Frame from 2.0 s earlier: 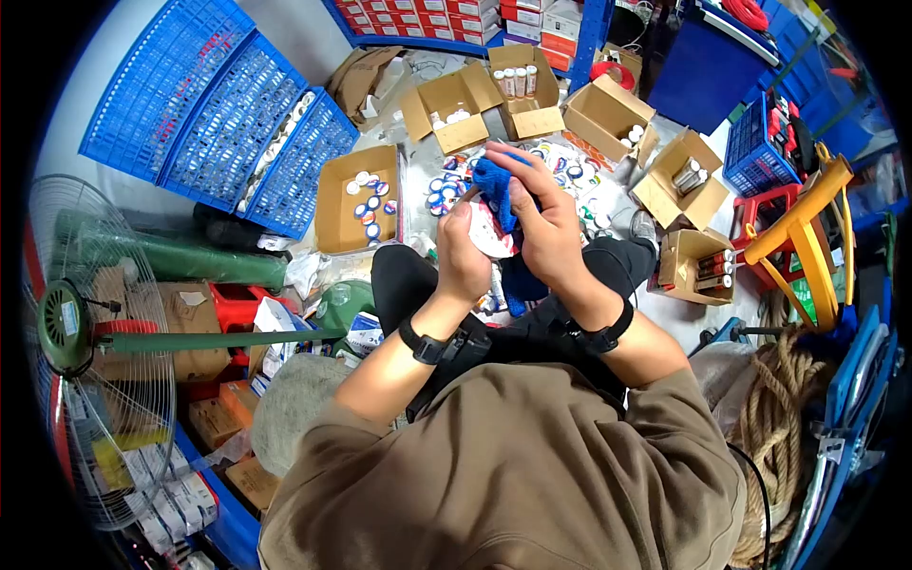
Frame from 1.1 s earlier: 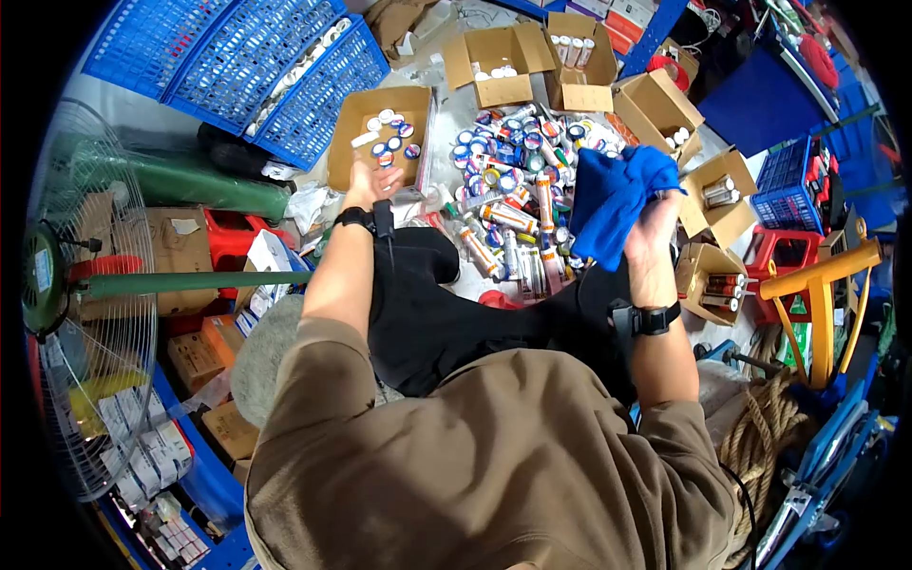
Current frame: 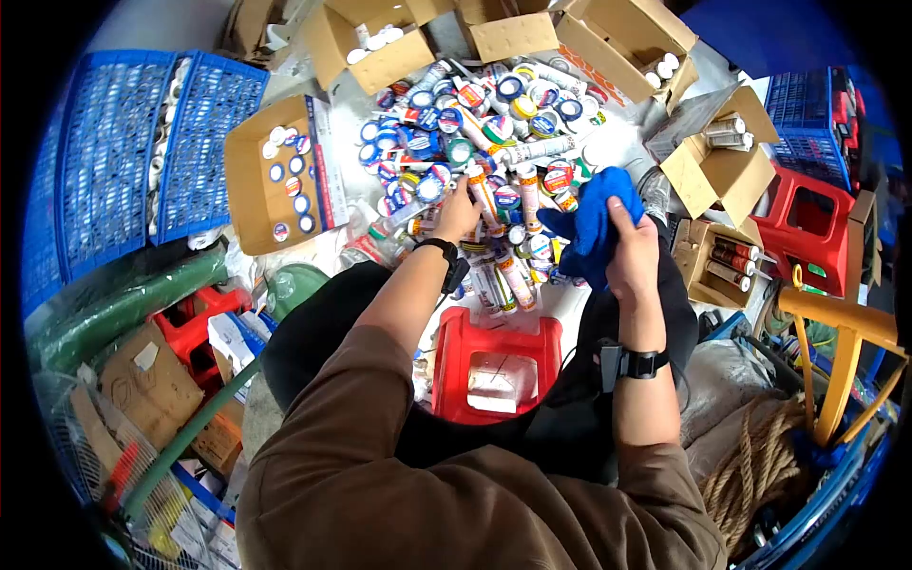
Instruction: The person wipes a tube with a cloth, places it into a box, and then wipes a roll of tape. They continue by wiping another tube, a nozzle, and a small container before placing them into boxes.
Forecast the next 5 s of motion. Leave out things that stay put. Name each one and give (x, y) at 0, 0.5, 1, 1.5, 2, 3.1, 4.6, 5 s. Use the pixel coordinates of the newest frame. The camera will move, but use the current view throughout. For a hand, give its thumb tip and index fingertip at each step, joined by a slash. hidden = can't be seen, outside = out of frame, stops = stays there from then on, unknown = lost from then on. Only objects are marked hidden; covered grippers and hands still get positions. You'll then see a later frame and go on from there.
blue cloth: (596, 225) (617, 209) (641, 236) (592, 347) (685, 342) (734, 336) (653, 402) (646, 389)
white and orange sealant tube: (484, 199) (480, 208) (511, 225) (564, 301) (661, 280) (696, 295) (594, 323) (594, 313)
left hand: (480, 199)/(463, 172) (481, 193)/(457, 184) (431, 237)/(429, 209) (542, 383)/(558, 336) (623, 363)/(608, 334) (649, 372)/(624, 355) (563, 248)/(620, 199) (612, 229)/(592, 199)
right hand: (612, 196)/(601, 190) (623, 204)/(618, 200) (657, 242)/(647, 199) (637, 273)/(612, 271) (696, 336)/(676, 295) (732, 345)/(722, 302) (694, 363)/(634, 367) (689, 340)/(625, 346)

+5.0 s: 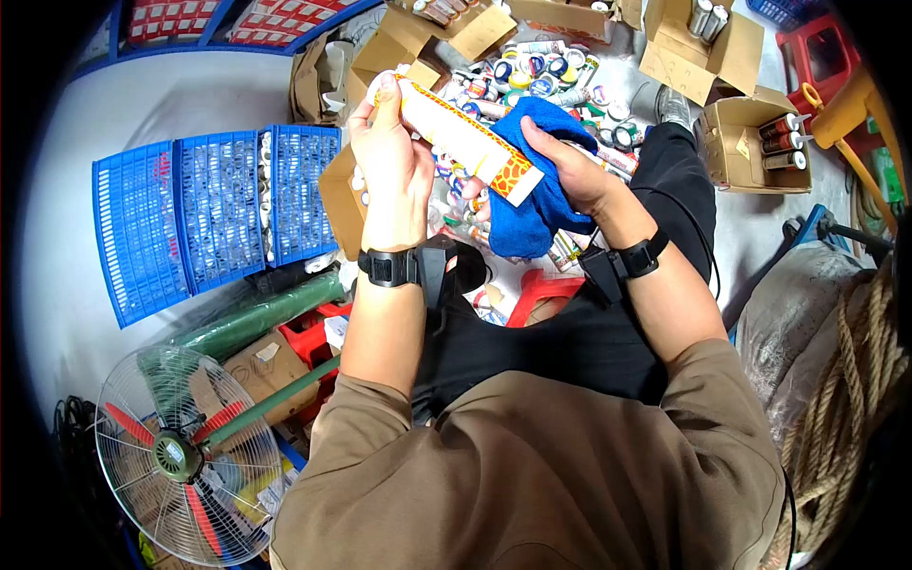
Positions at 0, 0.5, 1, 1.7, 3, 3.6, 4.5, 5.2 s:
blue cloth: (539, 182) (540, 169) (560, 141) (420, 122) (403, 117) (400, 113) (403, 118) (420, 106)
white and orange sealant tube: (459, 138) (466, 143) (515, 153) (428, 137) (439, 9) outside stops
left hand: (380, 80)/(388, 78) (408, 78)/(390, 89) (518, 173)/(511, 134) (451, 172)/(409, 126) (406, 126)/(402, 127) (401, 122)/(398, 123) (406, 126)/(403, 127) (420, 115)/(417, 117)
right hand: (522, 113)/(470, 141) (506, 128)/(468, 166) (495, 147)/(502, 118) (436, 153)/(434, 107) (435, 11)/(430, 5) (431, 12)/(432, 9) (470, 36)/(475, 34) (464, 40)/(469, 42)

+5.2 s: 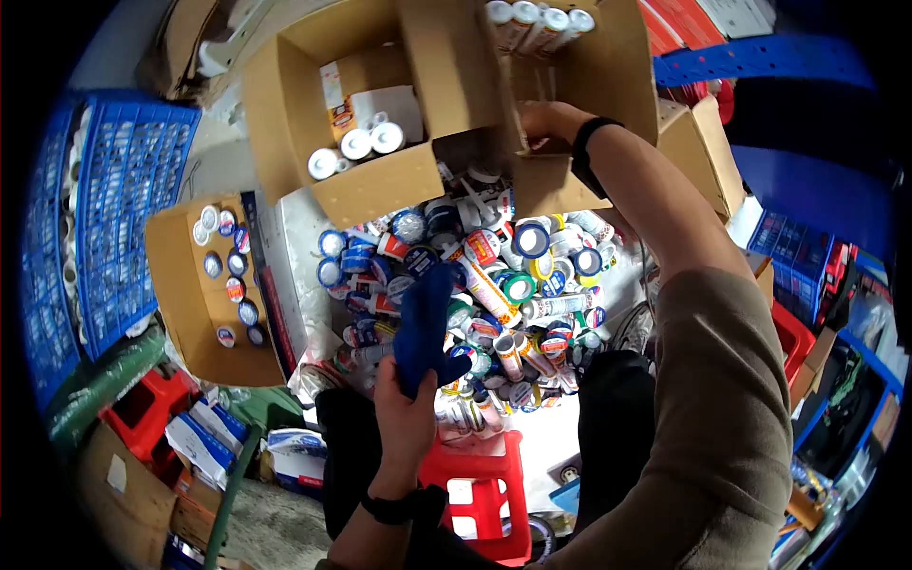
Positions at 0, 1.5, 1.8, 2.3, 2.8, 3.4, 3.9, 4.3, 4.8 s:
blue cloth: (425, 325) (410, 326) (376, 363) (342, 402) (341, 420) (390, 480) (438, 548) outside outside
red plastic stool: (476, 496) (476, 496) (476, 496) (463, 504) (463, 500) (451, 493) stops
left hand: (432, 369)/(418, 355) (409, 363)/(396, 350) (383, 385)/(373, 375) (349, 418)/(335, 400) (344, 430)/(332, 414) (389, 489)/(375, 470) (421, 553)/(430, 543) outside unknown
right hand: (512, 135)/(511, 137) (541, 106)/(550, 101) (474, 454)/(485, 448) (448, 552)/(459, 544) (455, 539)/(468, 526) (525, 397)/(529, 376) (555, 375)/(556, 360) (731, 538)/(763, 522) unknown

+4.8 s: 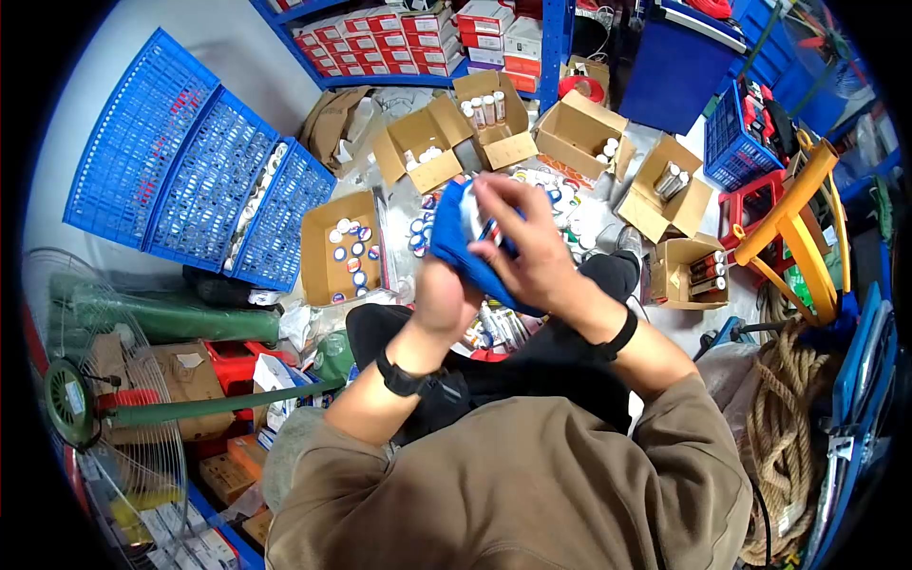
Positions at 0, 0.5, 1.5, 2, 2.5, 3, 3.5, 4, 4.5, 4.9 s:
blue cloth: (459, 239) (480, 286) (458, 247) (387, 240) (300, 272) (340, 236) stops
tape roll with white label: (476, 214) (514, 228) (519, 244) (449, 226) (362, 262) (358, 255) (354, 249) stops
left hand: (446, 208)/(476, 180) (468, 254)/(498, 217) (490, 303)/(465, 245) (355, 220)/(371, 217) (281, 269)/(289, 265) (323, 226)/(335, 215) (327, 228)/(338, 220) (333, 227)/(338, 221) (325, 228)/(335, 219) (324, 233)/(336, 221)
right hand: (475, 246)/(479, 183) (498, 288)/(530, 217) (490, 296)/(499, 243) (403, 262)/(410, 209) (368, 269)/(380, 246) (462, 334)/(465, 325) (469, 339)/(484, 331) (468, 344)/(480, 335) (467, 331)/(472, 333) (450, 344)/(449, 342)

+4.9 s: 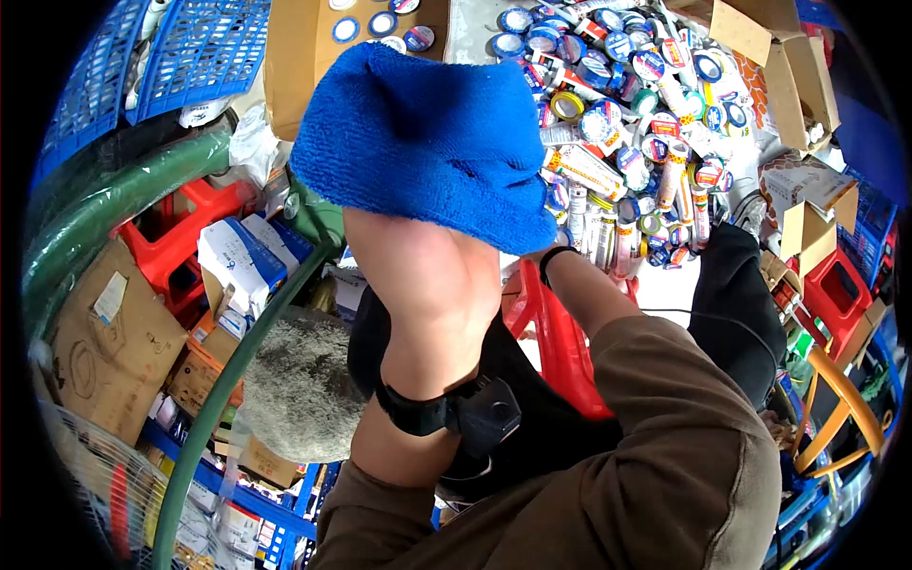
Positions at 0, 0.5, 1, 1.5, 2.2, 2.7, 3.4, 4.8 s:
blue cloth: (425, 142) (438, 142) (436, 133) (503, 126) (633, 91) (662, 108) (675, 105) (654, 121)
white plastic nozzle: hidden hidden hidden (707, 29) hidden outside (717, 211) (766, 100)
left hand: (355, 123)/(426, 51) (360, 128)/(431, 65) (360, 95)/(414, 44) (393, 61)/(490, 44) (603, 21)/(642, 16) (664, 81)/(677, 87) (694, 104)/(681, 54) (633, 95)/(648, 79)
right hand: (515, 233)/(511, 225) (516, 233)/(516, 229) (545, 203)/(543, 184) (738, 38)/(733, 39) unknown

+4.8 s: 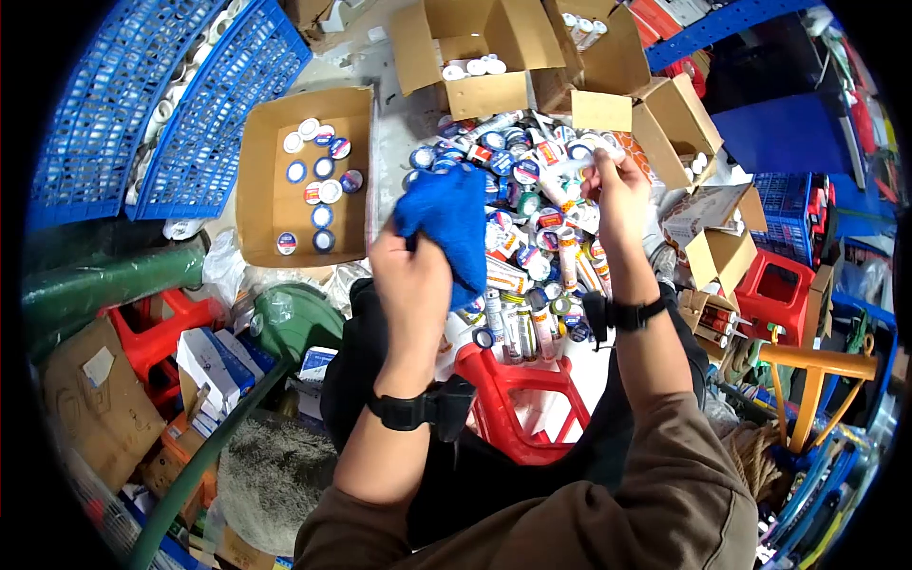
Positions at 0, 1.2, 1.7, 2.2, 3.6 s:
blue cloth: (447, 221) (418, 204) (483, 229) (765, 497) (687, 555)
white and orange sealant tube: (557, 192) (544, 185) (639, 198) (728, 538) outside
left hand: (430, 211)/(441, 198) (405, 190)/(402, 170) (460, 212)/(483, 192) outside/(723, 528) outside/(707, 532)
right hand: (601, 146)/(596, 163) (543, 207)/(558, 207) (664, 250)/(647, 238) (695, 525)/(719, 465) (758, 529)/(753, 520)

